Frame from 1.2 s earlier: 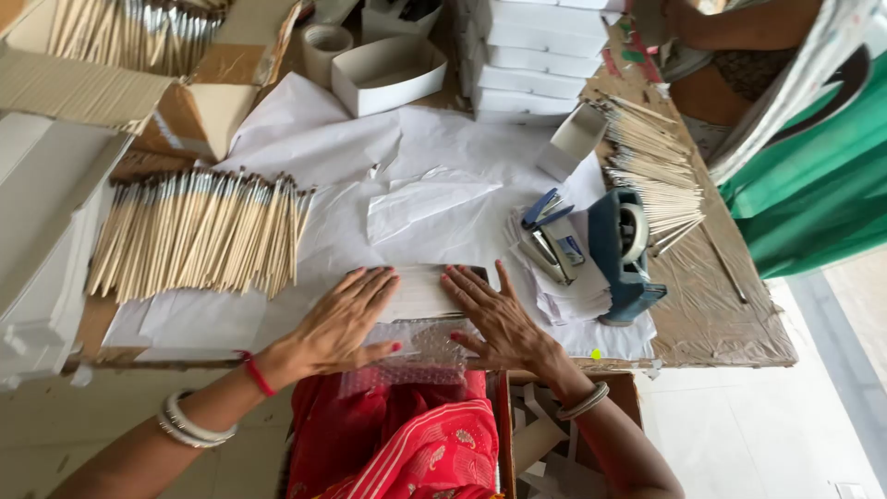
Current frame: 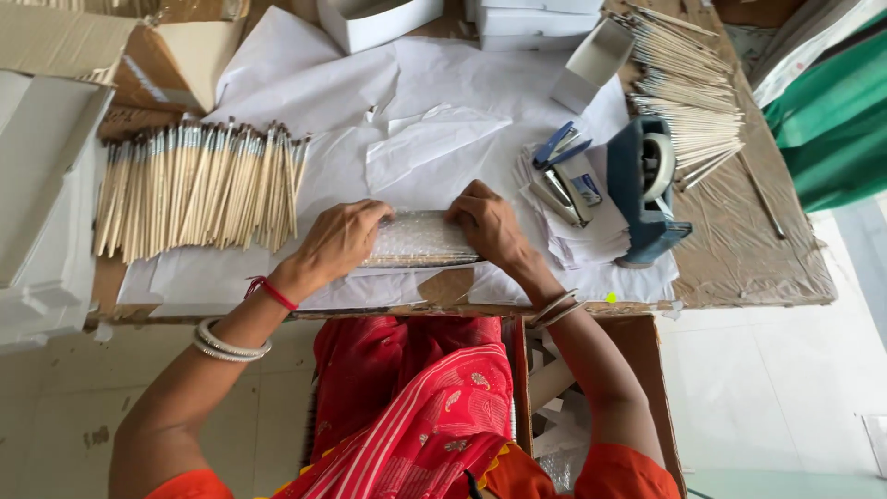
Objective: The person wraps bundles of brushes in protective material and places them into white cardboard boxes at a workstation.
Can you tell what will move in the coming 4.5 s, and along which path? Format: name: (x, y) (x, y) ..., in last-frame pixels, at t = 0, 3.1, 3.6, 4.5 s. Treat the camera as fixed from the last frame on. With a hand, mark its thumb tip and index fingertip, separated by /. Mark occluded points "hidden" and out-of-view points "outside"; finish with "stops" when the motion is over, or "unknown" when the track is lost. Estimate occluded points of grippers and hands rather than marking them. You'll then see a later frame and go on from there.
white cardboard box base with brushes: (413, 249) (413, 249) (413, 249) (352, 307)
white cardboard box lid: hidden (534, 423) (578, 434) (375, 281)
bubble wrap sheet: (416, 236) (375, 209) (396, 233) hidden
left hand: (378, 221)/(393, 213) (371, 246)/(368, 187) (381, 273)/(389, 210) (354, 303)/(327, 245)
right hand: (460, 215)/(449, 213) (564, 429)/(565, 419) (628, 432)/(635, 452) (411, 321)/(420, 251)

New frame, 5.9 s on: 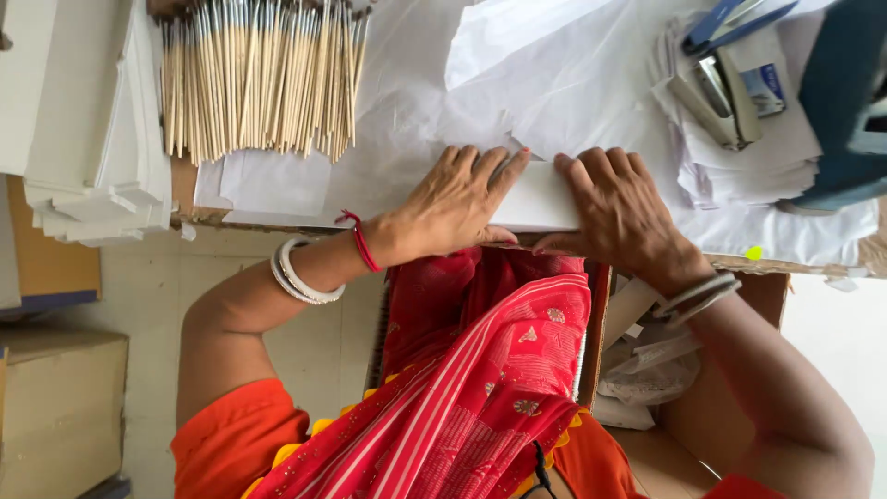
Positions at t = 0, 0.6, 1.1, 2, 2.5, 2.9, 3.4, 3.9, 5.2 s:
white cardboard box base with brushes: (534, 215) (570, 196) (576, 213) (577, 203) (572, 203) (573, 201) (514, 157) (542, 163) (539, 205)
white cardboard box lid: (534, 197) (573, 189) (580, 207) (580, 197) (572, 197) (574, 195) (515, 145) (545, 149) (545, 195)
left hand: (513, 247)/(519, 151) (544, 221)/(562, 176) (541, 219)/(534, 208) (532, 205)/(535, 188) (514, 208)/(551, 193) (505, 210)/(546, 219) (518, 172)/(540, 148) (546, 152)/(542, 140) (530, 249)/(561, 221)
right hand: (540, 243)/(572, 150) (553, 224)/(552, 160) outside (850, 245)/(828, 241) (634, 197)/(542, 214) (639, 255)/(611, 248) (603, 242)/(602, 225) outside/(881, 195) (670, 263)/(548, 234)

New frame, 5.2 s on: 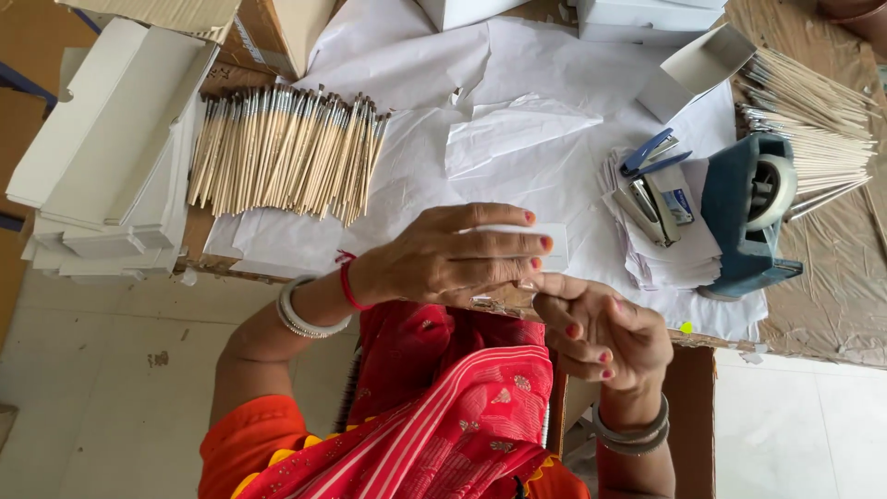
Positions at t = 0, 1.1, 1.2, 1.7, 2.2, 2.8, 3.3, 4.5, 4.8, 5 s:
white cardboard box base with brushes: (520, 255) (535, 258) (533, 258) (535, 259) (535, 261) (515, 255) (516, 232) (524, 258) (530, 274) (543, 256)
white cardboard box lid: (524, 248) (536, 254) (534, 254) (536, 255) (535, 257) (514, 251) (519, 223) (524, 252) (530, 269) (542, 248)
left hand: (512, 291)/(537, 267) (499, 268)/(516, 253) (499, 266)/(515, 252) (492, 265)/(506, 255) (483, 267)/(519, 252) (443, 284)/(458, 197) (523, 226)/(528, 220) (517, 281)/(519, 265) (523, 307)/(538, 283) (513, 274)/(533, 256)
right hand: (619, 303)/(524, 282) (784, 263)/(773, 262) (767, 282)/(760, 281) (737, 313)/(696, 314) (570, 267)/(505, 274) (596, 288)/(604, 253) (763, 285)/(778, 279) (634, 321)/(535, 320) (657, 292)/(532, 304) (616, 281)/(532, 274)

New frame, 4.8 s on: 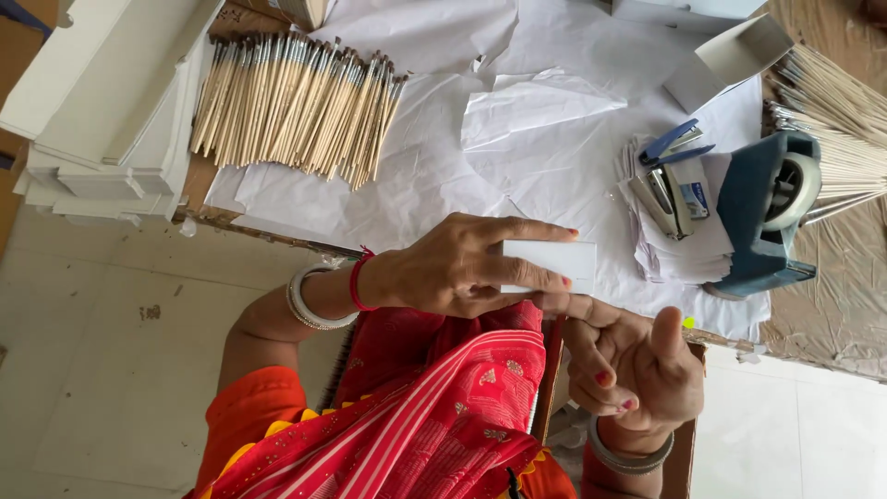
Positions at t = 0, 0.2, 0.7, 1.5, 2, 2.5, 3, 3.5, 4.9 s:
white cardboard box base with brushes: (543, 270) (557, 253) (532, 228) (580, 100) stops
white cardboard box lid: (543, 265) (557, 244) (532, 224) (581, 97) stops
open white cardboard box tray: (581, 382) (581, 382) (581, 382) (581, 382) (581, 382) (576, 388) (646, 389) hidden (517, 200)
bubble wrap sheet: hidden hidden hidden hidden (580, 430) (580, 430) (584, 428) (587, 427) (625, 399)
left hand: (536, 305)/(556, 283) (528, 271)/(552, 254) (498, 274)/(526, 194) (459, 264)/(469, 241) (409, 247)/(410, 241) (434, 338)/(458, 323) (602, 395)/(600, 395) unknown
right hand: (680, 302)/(546, 303) (635, 286)/(547, 271) (539, 336)/(615, 292) (610, 155)/(621, 124) (603, 423)/(595, 421) (550, 414)/(551, 408) (709, 479)/(718, 471) (558, 411)/(556, 407) (636, 454)/(641, 432)

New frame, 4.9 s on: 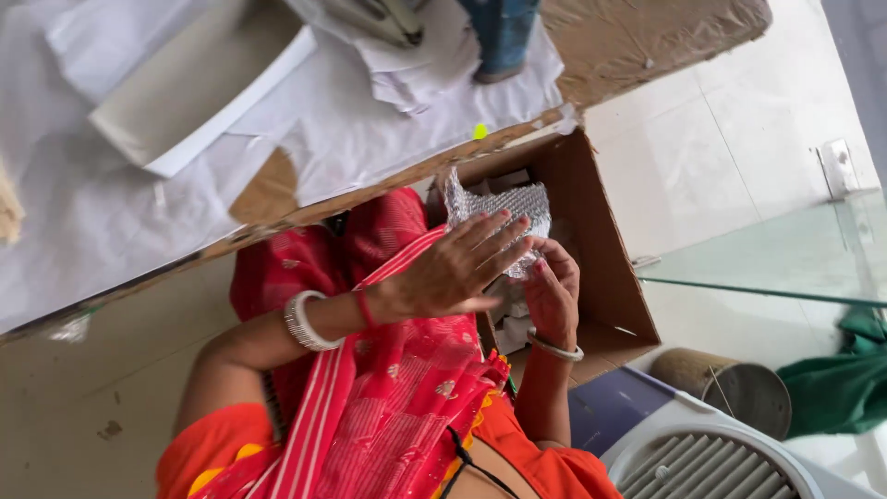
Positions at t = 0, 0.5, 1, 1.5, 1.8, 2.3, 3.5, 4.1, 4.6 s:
open white cardboard box tray: (205, 80) (205, 80) (205, 80) (202, 69) (185, 48) (208, 86) (187, 128) stops
bubble wrap sheet: (499, 222) (323, 210) (260, 122) (270, 140) (238, 91) (227, 111) (131, 171) stops
white paper slip: hidden hidden hidden hidden hidden hidden (420, 81) (345, 46) (215, 71)
left hand: (489, 290)/(522, 246) (287, 185)/(278, 159) (205, 91)/(167, 48) (277, 116)/(239, 107) (248, 99)/(230, 88) (219, 133)/(230, 89) (370, 71)/(380, 76) (392, 68)/outside (171, 94)/(164, 79)
right hand: (542, 265)/(541, 240) (382, 146)/(372, 129) (276, 58)/(281, 23) (266, 55)/(275, 59) (276, 73)/(267, 53) (295, 103)/(260, 91) (421, 43)/(430, 44) (378, 40)/(389, 37) (287, 9)/(286, 5)

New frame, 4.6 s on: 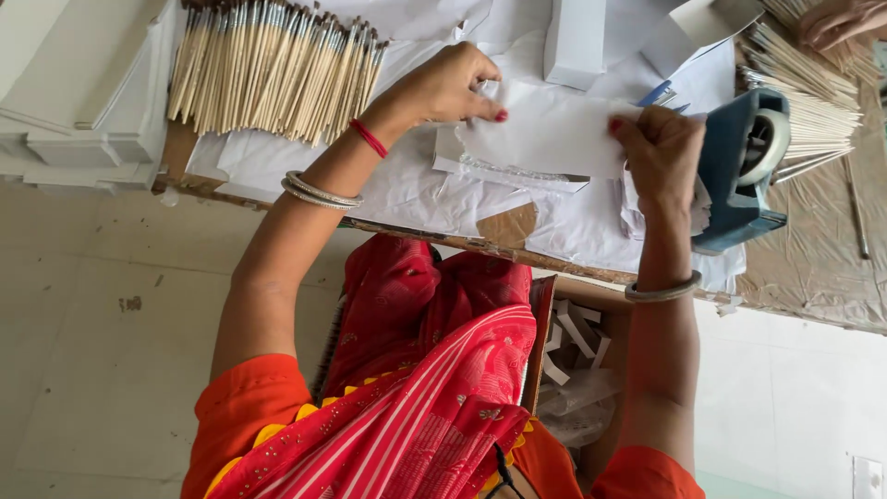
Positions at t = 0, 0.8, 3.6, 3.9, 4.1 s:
white paper slip: (554, 132) (523, 155) (472, 144) stops
bunch of wooden paintbrushes: hidden hidden (276, 46) (338, 164) (489, 338)
left hand: (509, 126)/(505, 114) (490, 134)/(489, 143) (311, 72)/(292, 69) (389, 227)/(389, 218) (483, 389)/(494, 341)
right hand: (615, 123)/(617, 121) (546, 152)/(547, 151) (522, 215)/(523, 211) (516, 247)/(523, 228) (466, 376)/(460, 324)

